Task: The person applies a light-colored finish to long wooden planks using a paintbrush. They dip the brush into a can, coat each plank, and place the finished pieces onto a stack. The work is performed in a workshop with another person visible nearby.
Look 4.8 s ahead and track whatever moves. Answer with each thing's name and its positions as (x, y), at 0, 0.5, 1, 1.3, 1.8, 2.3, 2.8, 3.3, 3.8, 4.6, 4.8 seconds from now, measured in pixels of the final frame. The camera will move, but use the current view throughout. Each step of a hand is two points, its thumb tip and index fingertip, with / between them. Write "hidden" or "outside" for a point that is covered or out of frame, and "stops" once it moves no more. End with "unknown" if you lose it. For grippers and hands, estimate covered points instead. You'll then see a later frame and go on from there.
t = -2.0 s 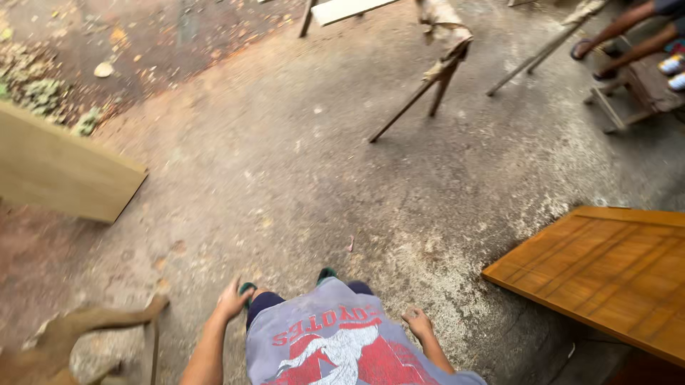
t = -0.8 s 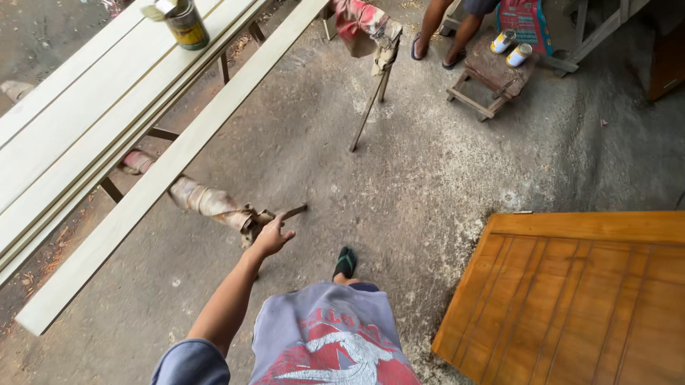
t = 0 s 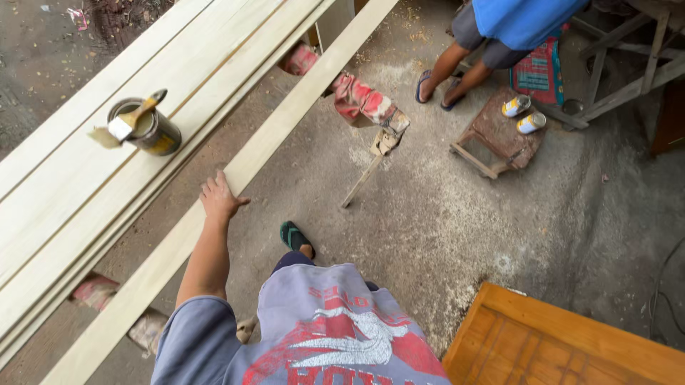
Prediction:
open can of finish: (147, 127) (147, 127) (147, 127) (147, 127) (204, 187) (172, 199) (190, 195) (194, 190) (212, 181) (238, 183) (239, 182)
yellow-handled paintbrush: (128, 120) (128, 120) (128, 120) (128, 120) (207, 159) (186, 166) (194, 173) (202, 165) (247, 154) (362, 135) (335, 155)
left hand: (250, 201)/(218, 169) (271, 224)/(253, 199) (292, 238)/(251, 221) (217, 201)/(159, 217) (230, 188)/(166, 198) (192, 202)/(121, 207) (211, 205)/(137, 196) (216, 201)/(143, 190) (236, 191)/(170, 175) (269, 187)/(212, 182) (273, 187)/(217, 184)
right hand: (384, 315)/(394, 313) (413, 165)/(419, 159) (337, 106)/(334, 98) (205, 153)/(205, 136) (200, 138)/(205, 135) (154, 161)/(159, 155) (160, 172)/(163, 163) (170, 165)/(174, 157) (235, 142)/(241, 138) (360, 133)/(360, 128) (339, 153)/(339, 146)

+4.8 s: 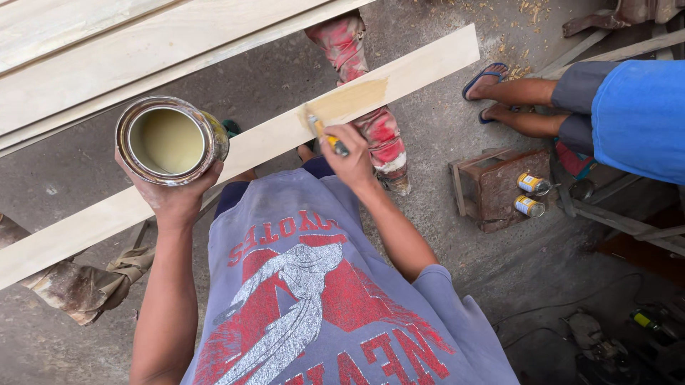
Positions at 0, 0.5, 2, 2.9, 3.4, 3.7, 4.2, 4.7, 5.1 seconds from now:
open can of finish: (172, 141) (176, 151) (169, 155) (135, 196) (115, 218) (104, 225) (105, 233) (117, 249) (95, 253)
yellow-handled paintbrush: (323, 133) (372, 106) (412, 98) (322, 134) (377, 80) (284, 118) (305, 112) (488, 32) (260, 138)
left hand: (220, 165)/(136, 139) (228, 172)/(140, 150) (224, 183)/(137, 167) (184, 213)/(85, 201) (155, 233)/(54, 225) (149, 241)/(49, 238) (160, 243)/(59, 254) (171, 255)/(79, 268) (146, 259)/(48, 273)
right hand: (328, 141)/(332, 133) (378, 109)/(381, 101) (427, 100)/(433, 90) (308, 148)/(311, 141) (355, 92)/(360, 84) (271, 133)/(274, 125) (301, 129)/(303, 120) (478, 35)/(484, 33) (236, 160)/(236, 151)

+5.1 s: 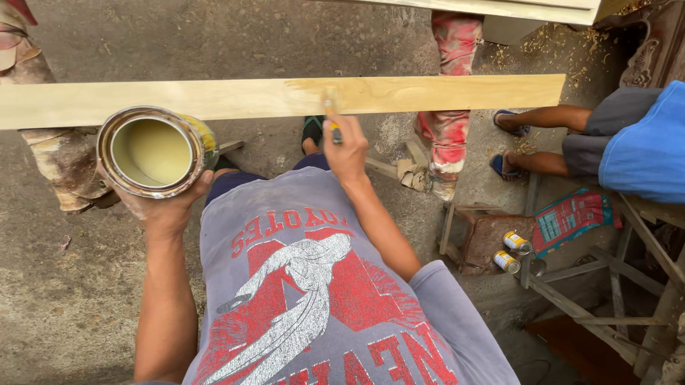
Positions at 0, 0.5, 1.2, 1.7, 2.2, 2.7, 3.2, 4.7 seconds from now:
open can of finish: (156, 152) (83, 138) (69, 131) (69, 130) (76, 131) (81, 135) (45, 154) outside
yellow-handled paintbrush: (332, 119) (373, 92) (24, 133) (47, 122) (56, 120) (63, 123) (128, 133) (160, 108)
left hand: (211, 176)/(115, 148) (144, 174)/(25, 118) (118, 154)/outside (116, 154)/outside (125, 156)/(0, 107) (127, 154)/(3, 111) (100, 177)/outside outside
right hand: (329, 123)/(333, 115) (369, 90)/(377, 86) (11, 129)/(24, 122) (36, 121)/(46, 113) (45, 120)/(57, 111) (50, 121)/(59, 112) (123, 122)/(134, 116) (159, 110)/(163, 103)

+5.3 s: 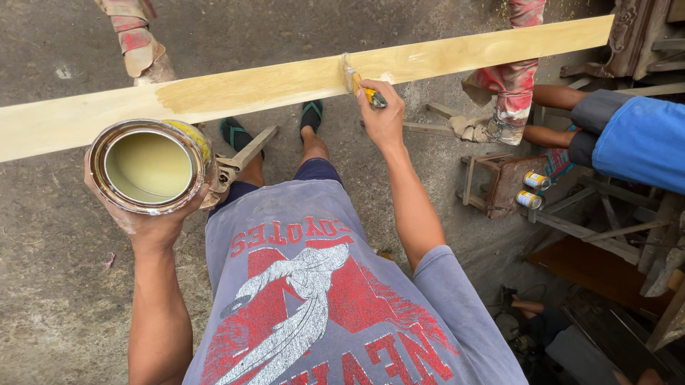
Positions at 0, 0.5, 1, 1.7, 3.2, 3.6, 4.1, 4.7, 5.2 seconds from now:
open can of finish: (151, 165) (161, 171) (166, 184) (213, 152) (306, 175) (234, 278) (194, 347) (140, 277) outside
yellow-handled paintbrush: (362, 87) (320, 118) (229, 128) (380, 98) (542, 55) (388, 64) (251, 135) (107, 311) outside
left hand: (214, 187)/(104, 155) (218, 192)/(115, 162) (222, 198)/(116, 177) (263, 178)/(183, 148) (350, 187)/(302, 165) (286, 275)/(193, 289) (235, 336)/(160, 362) (189, 269)/(73, 302) (24, 243)/outside
right hand: (374, 94)/(379, 87) (324, 128)/(327, 121) (228, 137)/(229, 128) (383, 105)/(385, 100) (538, 55)/(544, 52) (381, 67)/(384, 60) (247, 132)/(248, 120) (101, 310)/(95, 302) outside

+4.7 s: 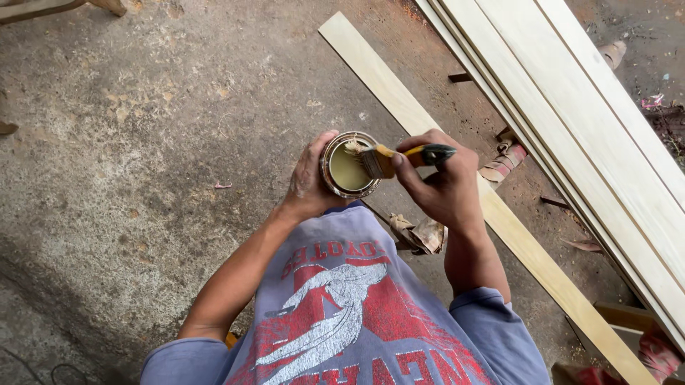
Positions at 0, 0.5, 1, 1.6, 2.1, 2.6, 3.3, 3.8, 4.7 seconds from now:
open can of finish: (351, 165) (348, 54) (360, 33) outside outside outside outside outside (348, 10)
yellow-handled paintbrush: (396, 158) (373, 28) (403, 26) (373, 23) (387, 89) (377, 76) outside (389, 72) (505, 242)
left hand: (357, 194)/(329, 132) (345, 91)/(337, 5) (346, 66)/outside outside outside outside outside outside (333, 62)/(350, 20)
right hand: (397, 155)/(403, 150) (366, 26)/(377, 22) (408, 18)/(412, 25) (375, 23)/(380, 31) (384, 88)/(390, 91) (378, 70)/(382, 74) outside (387, 70)/(391, 74) (501, 240)/(502, 240)

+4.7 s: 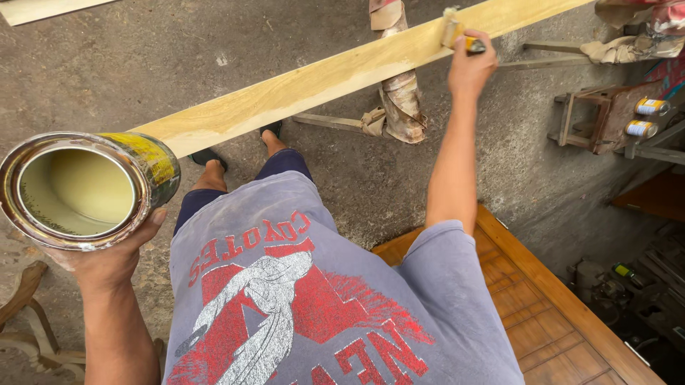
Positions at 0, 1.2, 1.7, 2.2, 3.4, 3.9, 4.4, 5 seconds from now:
open can of finish: (90, 188) (79, 202) outside outside outside outside outside outside
yellow-handled paintbrush: (460, 36) (366, 90) (213, 120) (160, 139) (36, 154) (48, 160) (80, 146) (162, 133)
left hand: (162, 219)/(104, 184) (156, 227)/(79, 183) (28, 248)/outside outside outside outside outside (37, 242)/outside
right hand: (454, 40)/(456, 37) (364, 90)/(366, 87) (214, 120)/(219, 114) (157, 138)/(161, 132) (39, 166)/(42, 156) (63, 163)/(66, 152) (82, 149)/(91, 143) (164, 139)/(174, 130)

